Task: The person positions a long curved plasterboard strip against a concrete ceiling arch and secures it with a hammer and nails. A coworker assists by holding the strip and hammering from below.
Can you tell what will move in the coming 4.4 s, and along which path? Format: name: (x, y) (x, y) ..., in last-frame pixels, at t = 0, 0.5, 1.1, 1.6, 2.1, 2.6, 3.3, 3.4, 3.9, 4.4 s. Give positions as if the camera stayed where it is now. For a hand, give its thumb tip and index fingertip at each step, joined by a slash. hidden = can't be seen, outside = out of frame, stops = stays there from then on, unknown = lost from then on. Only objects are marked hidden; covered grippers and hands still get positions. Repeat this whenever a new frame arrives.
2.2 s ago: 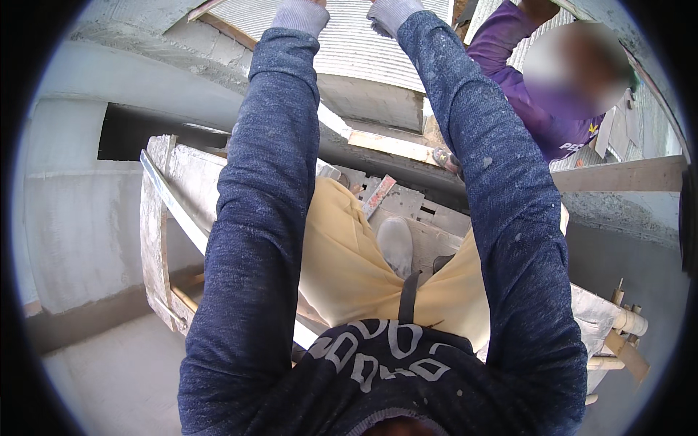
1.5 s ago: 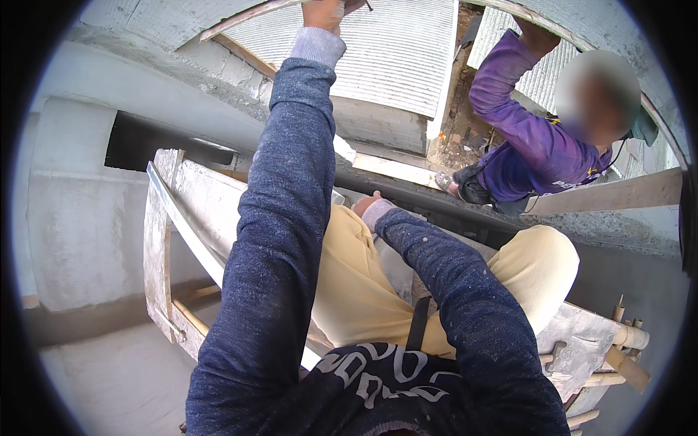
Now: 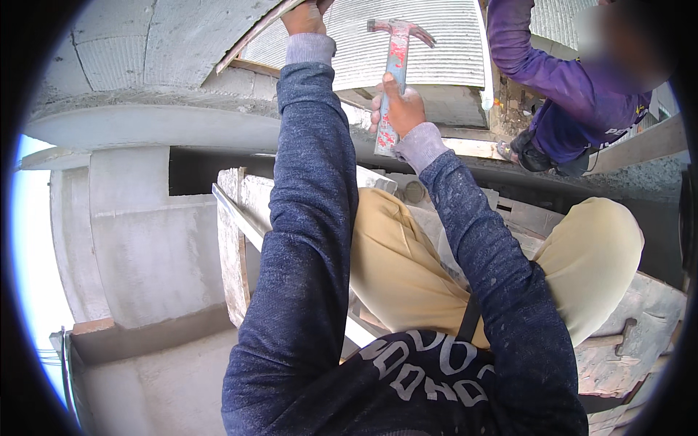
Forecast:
red and grey claw hammer: (396, 70) (399, 58) (391, 51) (395, 44) (392, 43) (397, 42) (419, 22) (430, 27) (445, 51) (417, 39)
left hand: outside outside outside outside outside outside (309, 4)/outside (281, 22)/(289, 15) (225, 21)/(240, 37) (226, 15)/(245, 24)
right hand: (387, 76)/(378, 92) (375, 48)/(360, 60) (370, 46)/(362, 58) (363, 42)/(359, 56) (373, 44)/(369, 57) (368, 40)/(364, 54) (392, 15)/(385, 33) (396, 16)/(390, 33) (392, 35)/(383, 50) (371, 38)/(362, 50)

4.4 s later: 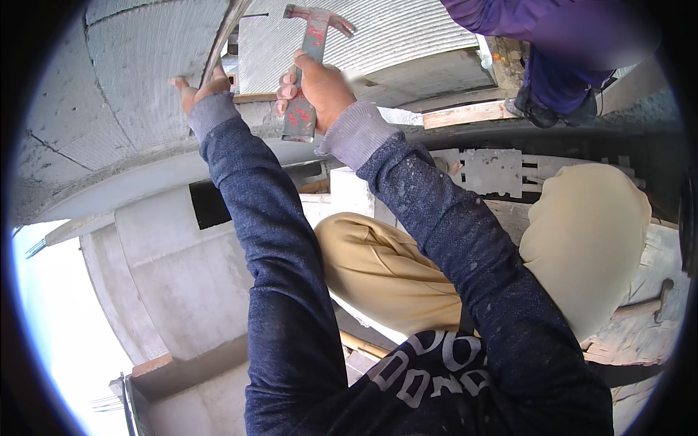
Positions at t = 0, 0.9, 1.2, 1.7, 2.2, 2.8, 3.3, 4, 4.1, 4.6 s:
red and grey claw hammer: (310, 57) (272, 63) (362, 64) (311, 47) (304, 67) (284, 32) (333, 37) (391, 82) (301, 61) (287, 68)
right hand: (300, 55)/(294, 72) (280, 65)/(274, 85) (354, 57)/(351, 69) (302, 49)/(303, 60) (301, 66)/(303, 82) (293, 50)/(301, 47) (324, 32)/(319, 44) (377, 55)/(370, 67) (311, 59)/(310, 77) (283, 66)/(282, 85)

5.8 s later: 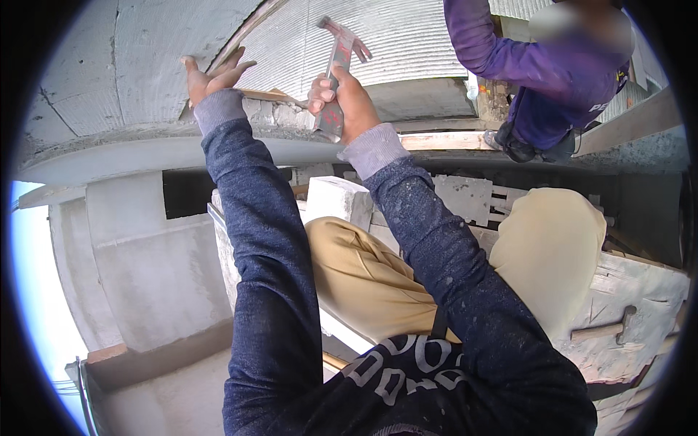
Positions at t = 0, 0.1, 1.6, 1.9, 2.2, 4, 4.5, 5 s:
red and grey claw hammer: (338, 71) (349, 69) (645, 230) (628, 296) (611, 308) hidden hidden hidden
long pale metal straightedge: (336, 328) (336, 328) (320, 301) (313, 300) (299, 295) hidden (252, 43) (350, 146)
left hand: (179, 71)/(218, 73) (181, 69)/(219, 71) (335, 297)/(322, 319) (332, 296)/(335, 311) (327, 302)/(336, 318) (128, 192)/(112, 193) (248, 195)/(256, 187) (236, 198)/(239, 181)
right hand: (337, 64)/(327, 84) (347, 66)/(336, 81) (627, 255)/(630, 253) (610, 313)/(622, 313) (598, 312)/(606, 325) unknown

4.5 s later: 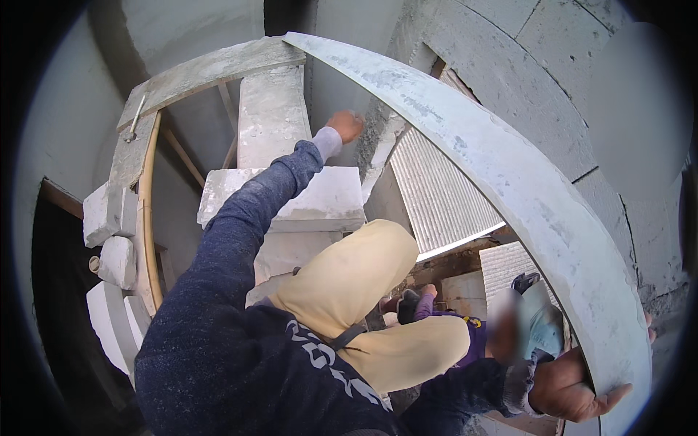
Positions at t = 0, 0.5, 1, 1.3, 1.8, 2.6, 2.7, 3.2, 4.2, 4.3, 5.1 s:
long pale metal straightedge: (513, 174) (448, 236) (511, 334) (522, 326) (543, 328) (541, 316) (541, 307) (524, 265) (508, 242) (508, 242) (501, 244)
left hand: (360, 120)/(360, 123) (350, 101)/(362, 101) (435, 144)/(441, 143) (476, 178)/(477, 182) (512, 201)/(511, 204) (533, 253)/(525, 256) (533, 249)/(524, 251) (506, 176)/(505, 173) (501, 175)/(502, 172) stops
right hand: (630, 381)/(644, 341) outside outside/(522, 422) (534, 416)/(532, 410) (547, 414)/(539, 411) (544, 414)/(534, 420) (544, 416)/(535, 420) (543, 421)/(539, 416) (536, 429)/(533, 426) (533, 429)/(533, 429) (511, 435)/(530, 435)

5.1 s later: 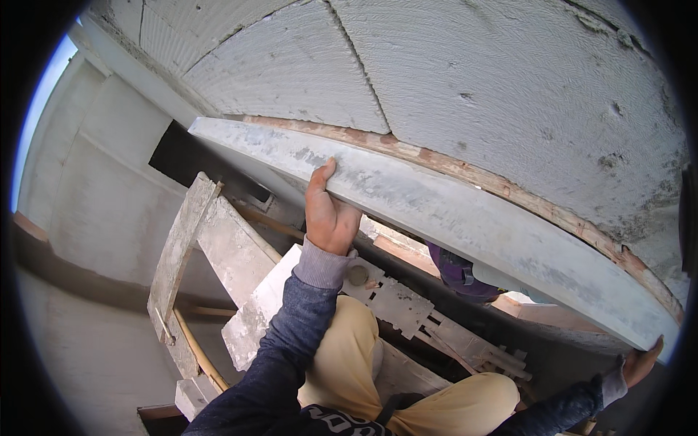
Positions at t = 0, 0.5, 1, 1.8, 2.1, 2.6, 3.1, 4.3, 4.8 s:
red and grey claw hammer: outside outside outside outside outside outside outside outside (484, 415)
long pale metal straightedge: (436, 207) (465, 214) (489, 222) (467, 203) (460, 196) (461, 198) (488, 208) (496, 202) (454, 200)
left hand: (331, 163)/(341, 152) (338, 165)/(357, 151) (356, 163)/(364, 151) (357, 161)/(367, 151) (358, 165)/(369, 152) (359, 163)/(373, 152) (349, 155)/(362, 137) (361, 157)/(371, 133) (390, 157)/(409, 140)
right hand: (640, 352)/(661, 336) (659, 329)/(655, 325) (665, 331)/(659, 324) unknown

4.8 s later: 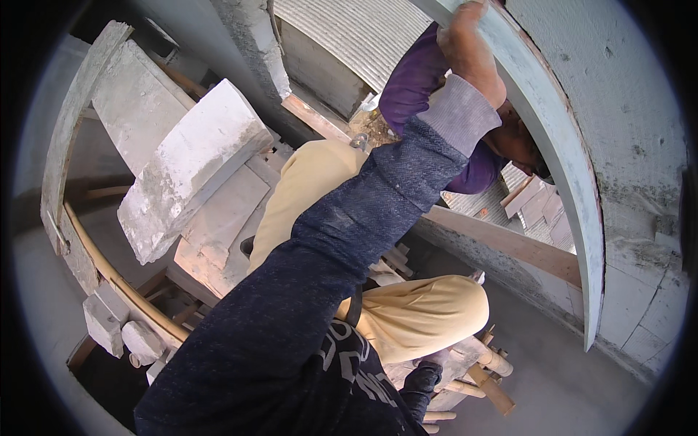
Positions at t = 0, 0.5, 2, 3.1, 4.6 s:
red and grey claw hammer: (426, 305) (449, 212) hidden hidden hidden
long pale metal straightedge: (521, 82) (529, 80) (545, 129) (484, 53) (548, 139)
left hand: (482, 9)/(501, 10) (485, 11)/outside outside outside outside
right hand: (446, 314)/(450, 314) (450, 222)/(454, 206) (583, 272)/(574, 244) unknown

